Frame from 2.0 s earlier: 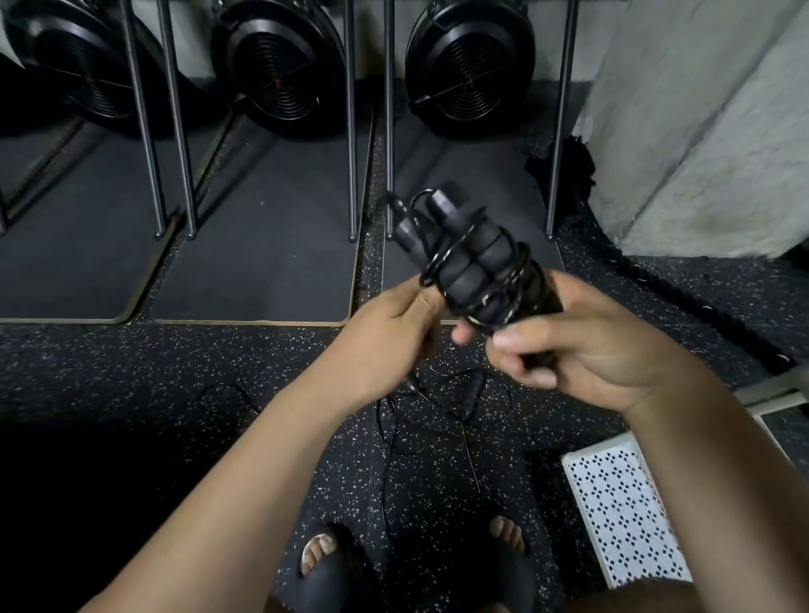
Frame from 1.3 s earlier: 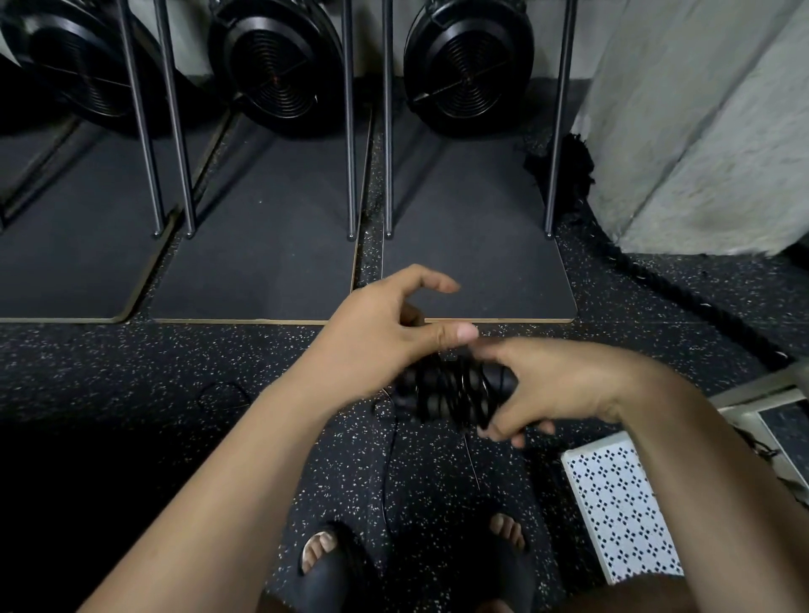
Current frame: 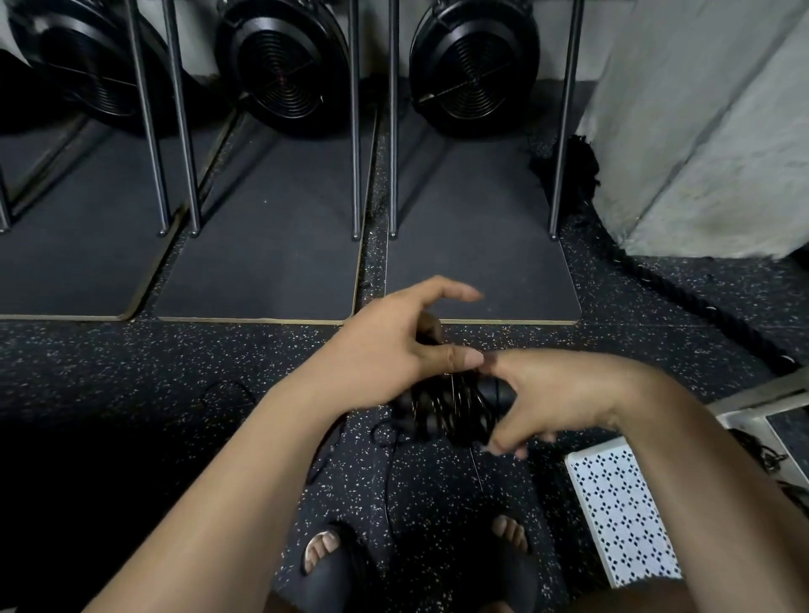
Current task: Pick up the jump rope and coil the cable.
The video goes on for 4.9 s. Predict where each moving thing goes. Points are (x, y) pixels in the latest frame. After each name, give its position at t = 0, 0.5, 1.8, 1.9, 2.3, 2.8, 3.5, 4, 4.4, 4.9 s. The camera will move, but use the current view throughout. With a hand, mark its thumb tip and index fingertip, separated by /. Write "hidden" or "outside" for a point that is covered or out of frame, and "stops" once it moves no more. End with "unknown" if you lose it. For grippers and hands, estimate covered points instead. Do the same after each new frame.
black jump rope: (458, 404) (467, 355) (463, 253) (443, 254) (447, 254) (493, 271) (517, 249) (477, 259) (445, 277) (450, 278)
left hand: (481, 356)/(481, 299) (450, 320)/(466, 313) (488, 287)/(451, 325) (473, 274)/(447, 325) (452, 260)/(443, 323) (476, 287)/(444, 327) (449, 295)/(455, 274) (416, 277)/(419, 274) (399, 271)/(403, 272) (399, 248)/(397, 240)
right hand: (493, 448)/(450, 396) (513, 428)/(449, 361) (487, 314)/(500, 280) (460, 330)/(470, 292) (468, 299)/(470, 274) (472, 319)/(451, 300) (474, 279)/(502, 258) (444, 302)/(483, 273) (431, 334)/(450, 296) (433, 312)/(449, 302)

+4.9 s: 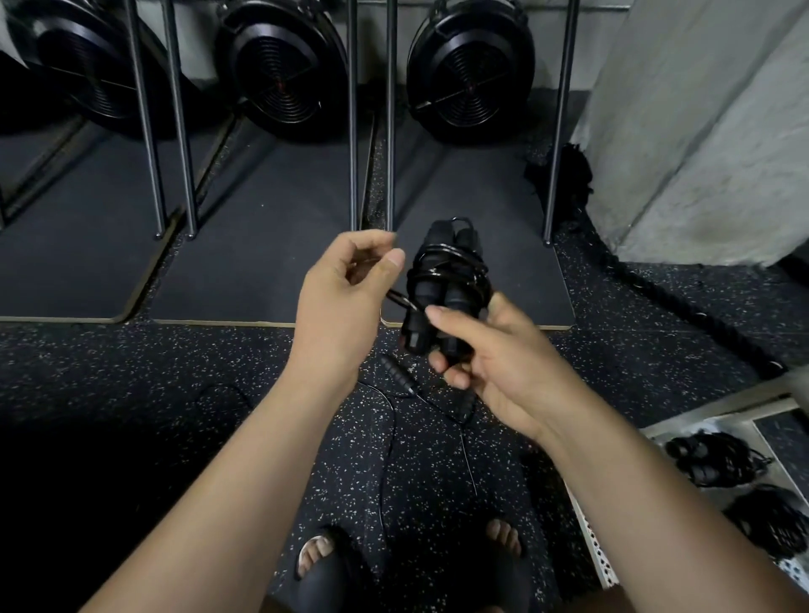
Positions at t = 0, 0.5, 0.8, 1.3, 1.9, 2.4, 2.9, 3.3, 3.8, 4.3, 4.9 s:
black jump rope: (446, 283) (485, 263) (466, 272) (454, 273) (465, 282) (450, 295) (417, 316) (410, 306) (407, 304) (492, 291) (767, 517)
left hand: (396, 253)/(394, 246) (446, 307)/(432, 323) (429, 308)/(425, 322) (421, 303)/(421, 314) (448, 301)/(442, 311) (445, 292)/(429, 299) (421, 250)/(416, 277) (395, 232)/(417, 275) (353, 218)/(378, 252) (445, 252)/(467, 269) (750, 461)/(740, 468)
right hand: (429, 316)/(445, 307) (457, 300)/(486, 285) (447, 309)/(473, 287) (442, 319)/(467, 292) (450, 320)/(463, 297) (439, 330)/(444, 317) (420, 346)/(424, 307) (424, 331)/(406, 297) (416, 350)/(411, 333) (485, 326)/(484, 292) (772, 497)/(712, 481)

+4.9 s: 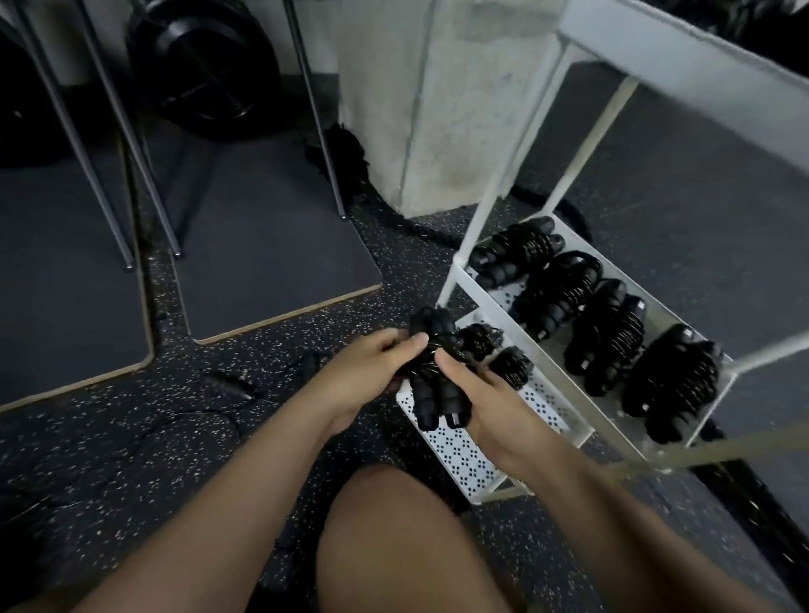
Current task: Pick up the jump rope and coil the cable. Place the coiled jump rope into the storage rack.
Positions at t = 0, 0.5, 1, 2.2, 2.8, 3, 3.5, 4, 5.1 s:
black jump rope: (437, 367) (539, 403) (535, 399) (445, 379) stops
black jump rope: (259, 392) (259, 392) (259, 392) (259, 392) (268, 378) (270, 380) (260, 370) (225, 316) (148, 255)
left hand: (428, 335)/(432, 342) (483, 385)/(481, 377) (487, 387)/(492, 358) (314, 399)/(323, 394) (237, 382)/(227, 387) (240, 376)/(207, 389) (235, 374)/(228, 370) (218, 328)/(210, 320) (142, 297)/(149, 248)
right hand: (439, 352)/(421, 360) (528, 387)/(523, 407) (534, 401)/(536, 425) (364, 382)/(361, 370) (304, 380)/(313, 379) (296, 379)/(318, 373) (292, 373)/(300, 367) (241, 316)/(256, 308) (144, 293)/(166, 216)

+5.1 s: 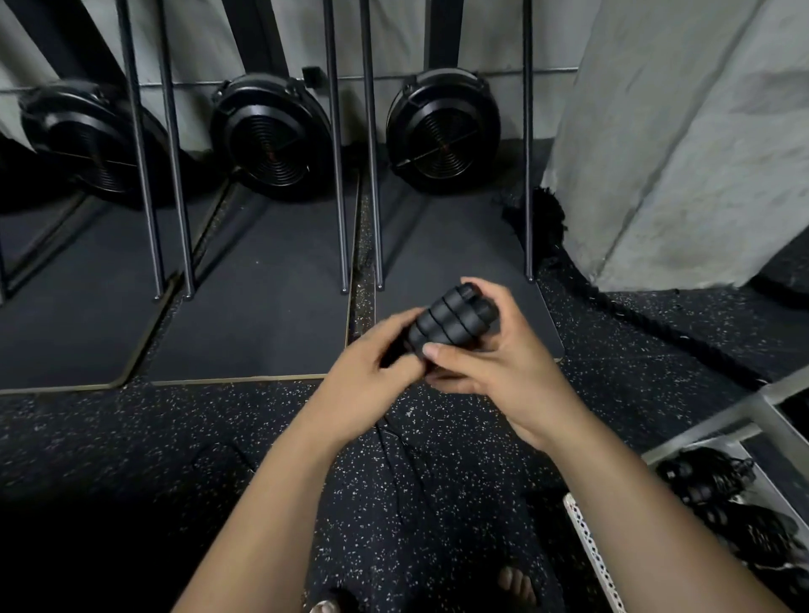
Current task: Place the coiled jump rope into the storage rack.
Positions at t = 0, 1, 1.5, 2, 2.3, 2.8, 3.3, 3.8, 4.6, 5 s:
black jump rope: (447, 325) (425, 365) (423, 368) (482, 358) (446, 424) (445, 411) (483, 323) (449, 418) (465, 328) (474, 355)
left hand: (423, 356)/(436, 312) (388, 350)/(394, 337) (451, 417)/(464, 433) (463, 396)/(462, 387) (434, 351)/(420, 363) (424, 339)/(434, 357) (439, 339)/(440, 355) (439, 350)/(434, 353) (436, 340)/(444, 373) (435, 353)/(442, 344)
right hand: (431, 356)/(458, 287) (434, 371)/(426, 387) (424, 364)/(428, 369) (469, 370)/(491, 350) (446, 416)/(446, 412) (458, 381)/(447, 390) (500, 309)/(502, 312) (450, 415)/(458, 406) (487, 327)/(456, 331) (465, 363)/(488, 352)

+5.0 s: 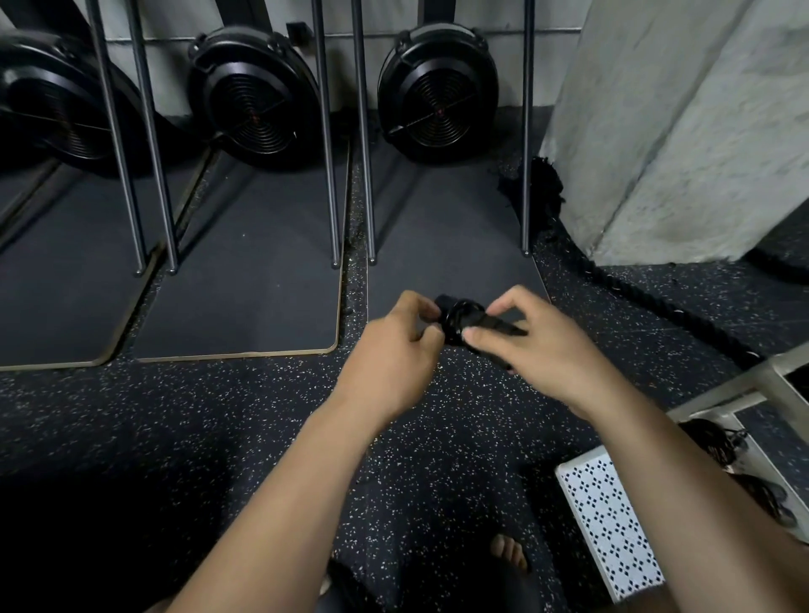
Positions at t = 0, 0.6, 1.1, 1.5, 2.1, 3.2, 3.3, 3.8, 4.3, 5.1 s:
black jump rope: (473, 325) (432, 399) (485, 285) (454, 368) (455, 316) (430, 413) (425, 425) (451, 300) (485, 277) (472, 317)
left hand: (431, 323)/(438, 314) (423, 299)/(443, 319) (440, 314)/(435, 325) (442, 320)/(433, 309) (426, 304)/(424, 344) (434, 321)/(427, 317) (422, 306)/(424, 312) (418, 315)/(424, 353) (463, 333)/(451, 327) (454, 309)/(423, 355)
right hand: (463, 334)/(487, 322) (472, 389)/(445, 371) (498, 282)/(503, 291) (449, 378)/(472, 363) (491, 318)/(437, 315) (442, 394)/(448, 408) (442, 387)/(450, 418) (491, 284)/(449, 303) (515, 261)/(507, 282) (436, 338)/(456, 319)

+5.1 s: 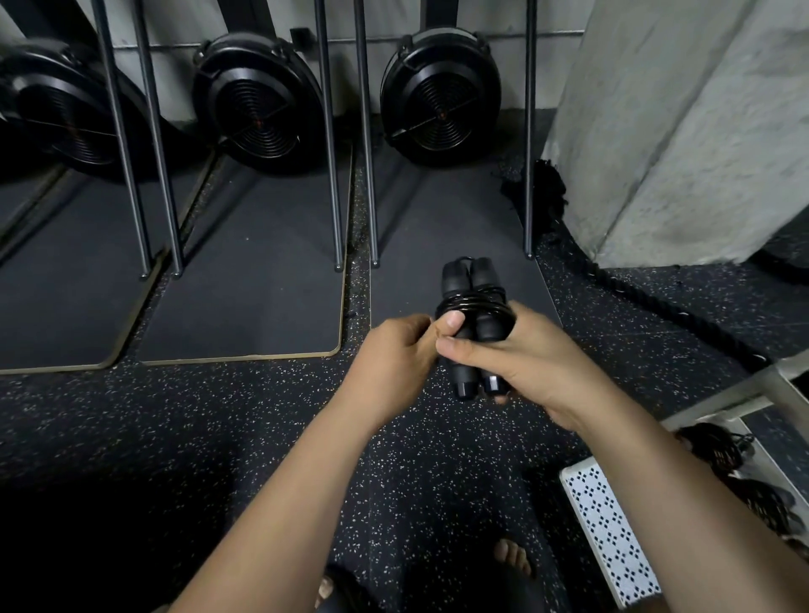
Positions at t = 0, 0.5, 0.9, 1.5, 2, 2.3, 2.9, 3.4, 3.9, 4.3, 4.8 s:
black jump rope: (474, 321) (445, 289) (472, 304) (501, 291) (515, 276) (497, 280) (502, 284) (460, 307) (449, 322) (479, 304) (511, 290)
left hand: (455, 313)/(425, 360) (419, 279)/(424, 318) (438, 296)/(463, 320) (440, 326)/(434, 305) (475, 349)/(462, 301) (456, 352)/(448, 300) (430, 346)/(416, 312) (422, 371)/(408, 335) (409, 386)/(400, 340) (426, 344)/(414, 314) (446, 323)/(443, 313)
right hand: (437, 342)/(458, 323) (474, 307)/(450, 288) (466, 315)/(449, 302) (469, 301)/(497, 280) (479, 280)/(545, 273) (458, 308)/(470, 285) (456, 324)/(494, 275) (440, 354)/(464, 294) (436, 373)/(449, 300) (441, 351)/(469, 293) (471, 320)/(476, 299)

